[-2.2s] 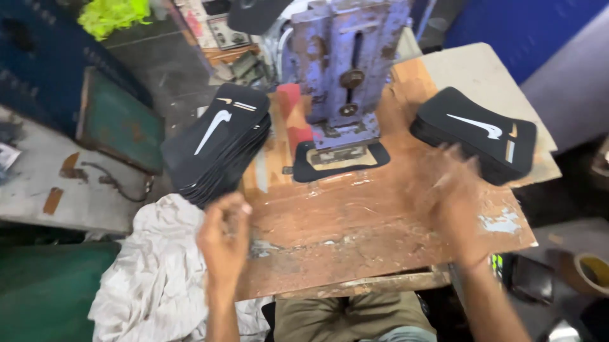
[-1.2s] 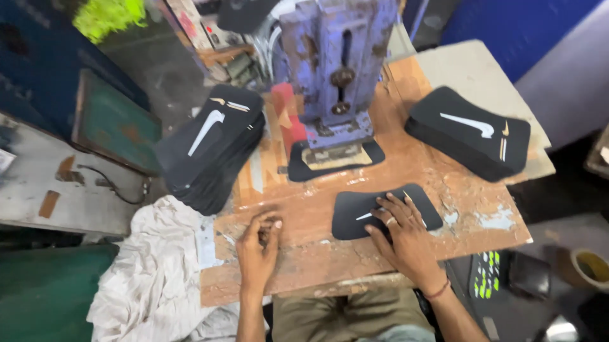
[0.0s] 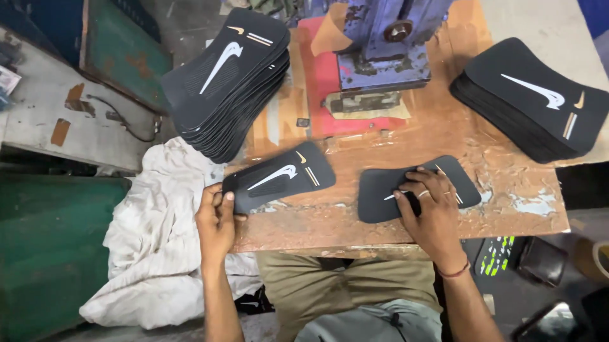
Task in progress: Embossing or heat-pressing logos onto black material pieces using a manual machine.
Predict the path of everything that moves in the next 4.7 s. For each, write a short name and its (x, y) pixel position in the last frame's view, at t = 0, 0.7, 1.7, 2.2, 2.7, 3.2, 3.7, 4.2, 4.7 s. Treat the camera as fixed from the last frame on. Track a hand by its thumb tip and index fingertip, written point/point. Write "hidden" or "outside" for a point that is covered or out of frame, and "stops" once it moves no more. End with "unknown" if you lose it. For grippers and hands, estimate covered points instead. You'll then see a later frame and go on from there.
black logo panel: (279, 178) (274, 177) (274, 177) (274, 177) (268, 200) (265, 197) (266, 195) (230, 115) (224, 61)
black logo panel: (417, 190) (413, 192) (413, 192) (413, 192) (376, 133) (366, 110) stops
left hand: (230, 193)/(230, 186) (363, 165)/(353, 142) (381, 139)/(378, 129) (366, 171)/(362, 149) (295, 171)/(287, 134) (304, 135)/(310, 110) (262, 193)/(249, 173) (216, 108)/(204, 99) (240, 109)/(208, 35)
right hand: (397, 193)/(404, 187) (402, 146)/(401, 127) (390, 141)/(387, 130) (395, 173)/(397, 150) (341, 192)/(348, 144) (321, 165)/(331, 127) (368, 214)/(372, 178) (371, 211)/(376, 180) (493, 116)/(539, 78)

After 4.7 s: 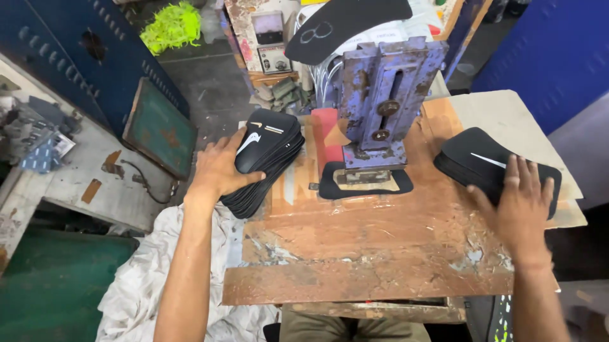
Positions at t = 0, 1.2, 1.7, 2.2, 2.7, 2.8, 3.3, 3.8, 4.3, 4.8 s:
black logo panel: (365, 181) (365, 181) (371, 193) (292, 252) (295, 254) (294, 247) (254, 147) stops
black logo panel: (501, 166) (393, 239) (393, 236) (369, 181) stops
black logo panel: hidden (504, 169) (504, 169) (504, 169) (504, 169) (504, 169) (504, 169) (497, 164) (395, 237) (395, 236)
left hand: (262, 180)/(243, 126) (316, 230)/(304, 211) (326, 196)/(321, 186) (265, 260)/(266, 254) (267, 262)/(267, 252) (267, 256)/(268, 247) (246, 164)/(219, 133) outside/(461, 276) (317, 235)/(315, 223) (312, 231)/(309, 224)
right hand: (469, 191)/(498, 163) (378, 262)/(390, 237) (358, 289)/(368, 251) (328, 228)/(336, 192) (358, 266)/(360, 232) (363, 274)/(365, 241) (365, 270)/(367, 241) (471, 186)/(504, 157) (381, 260)/(392, 228) (379, 252)/(389, 227)

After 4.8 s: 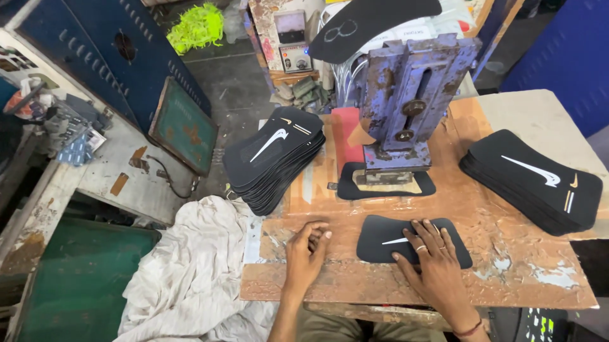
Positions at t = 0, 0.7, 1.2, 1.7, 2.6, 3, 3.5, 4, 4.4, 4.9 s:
black logo panel: (385, 181) (391, 185) (305, 260) (306, 258) (271, 186) (264, 145) stops
black logo panel: (414, 241) (413, 245) (388, 186) (379, 185) (379, 185) (379, 185) (379, 185) (379, 185) (379, 187) (299, 250)
black logo panel: (535, 173) (535, 173) (535, 173) (535, 173) (535, 173) (535, 173) (458, 233) (410, 241) (409, 245) (406, 231)
left hand: (328, 233)/(325, 225) (346, 195)/(346, 185) (276, 263)/(277, 258) (278, 260)/(280, 253) (241, 205)/(237, 200) (252, 193)/(238, 179) (314, 240)/(310, 229) (313, 240)/(309, 226) (330, 195)/(323, 182) (262, 261)/(261, 250)
right hand: (396, 256)/(408, 231) (383, 274)/(393, 244) (346, 238)/(354, 200) (350, 246)/(358, 212) (387, 283)/(390, 270) (428, 267)/(433, 249) (442, 247)/(447, 224) (382, 264)/(391, 239) (382, 268)/(390, 242) (365, 285)/(375, 240)

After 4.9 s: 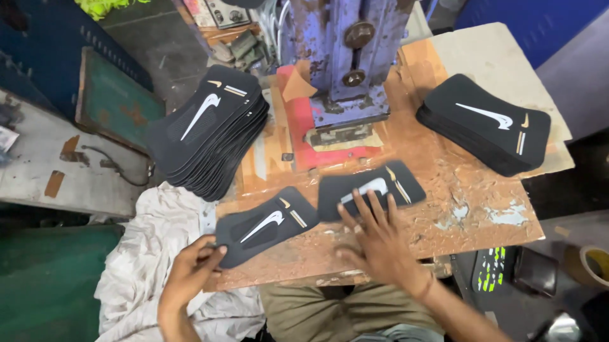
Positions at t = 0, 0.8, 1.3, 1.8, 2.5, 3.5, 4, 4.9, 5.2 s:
black logo panel: (266, 226) (273, 224) (274, 223) (204, 118) stops
black logo panel: (371, 191) (341, 147) (341, 147) (341, 147) (341, 147) (347, 145) (263, 237) (272, 226) (271, 227)
black logo panel: (487, 117) (487, 117) (487, 117) (487, 117) (376, 205) (371, 207) (351, 160) (338, 150) (338, 150)
left hand: (230, 244)/(228, 232) (245, 228)/(247, 221) (249, 233)/(248, 222) (168, 146)/(135, 128) (283, 217)/(279, 208) (304, 157)/(303, 150) (234, 248)/(236, 240) (244, 237)/(245, 233) (243, 236)/(244, 230)
right hand: (337, 251)/(342, 205) (336, 238)/(334, 202) (343, 241)/(343, 210) (355, 240)/(354, 211) (363, 228)/(371, 200) (347, 236)/(356, 206) (320, 216)/(323, 174) (341, 246)/(338, 211) (339, 244)/(338, 212)

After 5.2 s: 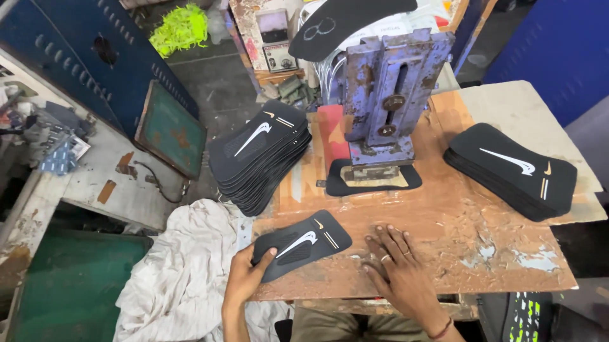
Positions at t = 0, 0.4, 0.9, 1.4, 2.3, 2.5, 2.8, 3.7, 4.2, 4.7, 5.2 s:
black logo panel: (301, 245) (248, 130) (253, 135) (253, 135) (253, 135) (253, 135) (253, 135) (253, 135) hidden hidden hidden
black logo panel: (374, 177) (374, 177) (374, 177) (374, 177) (375, 185) (316, 225) (295, 255) (298, 246) (252, 143) (254, 136) (254, 136)
black logo panel: (512, 164) (512, 164) (511, 167) (403, 231) (403, 233) (406, 232) (371, 181) stops
black logo panel: hidden hidden hidden (512, 166) (512, 166) (512, 166) (512, 166) (512, 166) (512, 166) (512, 166) (442, 223)
left hand: (274, 251)/(274, 245) (221, 149)/(207, 134) (303, 235)/(300, 220) (310, 237)/(307, 227) (331, 192)/(329, 181) (282, 241)/(279, 227) (272, 260)/(273, 254) (276, 252)/(276, 243) (224, 161)/(220, 153) (294, 220)/(291, 207) (311, 238)/(307, 226)
right hand: (367, 268)/(369, 237) (369, 268)/(370, 239) (476, 179)/(503, 151) (377, 256)/(385, 231) (366, 278)/(374, 242) (363, 290)/(371, 246) (335, 230)/(341, 193) (368, 265)/(370, 236) (372, 267)/(375, 242) (391, 253)/(392, 234) (432, 230)/(436, 208)

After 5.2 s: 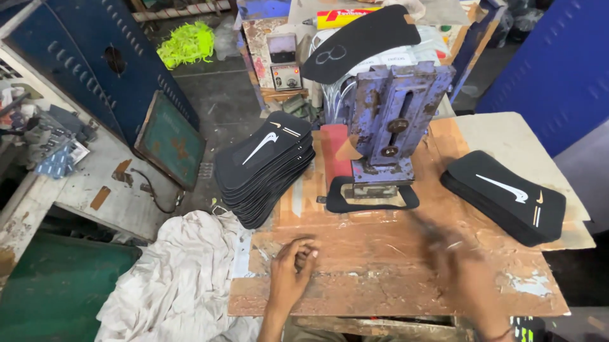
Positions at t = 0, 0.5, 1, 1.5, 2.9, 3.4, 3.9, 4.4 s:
black logo panel: (372, 195) (372, 195) (360, 218) (299, 272) (258, 146) (262, 150) stops
black logo panel: (442, 242) (405, 250) (406, 254) (377, 200) stops
black logo panel: (505, 191) (505, 191) (505, 191) (505, 191) (505, 191) (517, 187) (422, 250) (409, 251)
left hand: (314, 253)/(310, 241) (319, 236)/(308, 215) (317, 223)/(314, 214) (273, 269)/(275, 269) (233, 156)/(218, 136) (304, 255)/(300, 244) (308, 256)/(304, 244) (317, 231)/(306, 212)
right hand: (433, 250)/(436, 229) (383, 273)/(393, 245) (365, 304)/(378, 263) (337, 244)/(345, 207) (370, 286)/(375, 256) (460, 211)/(483, 189) (393, 274)/(402, 249) (385, 270)/(395, 250)

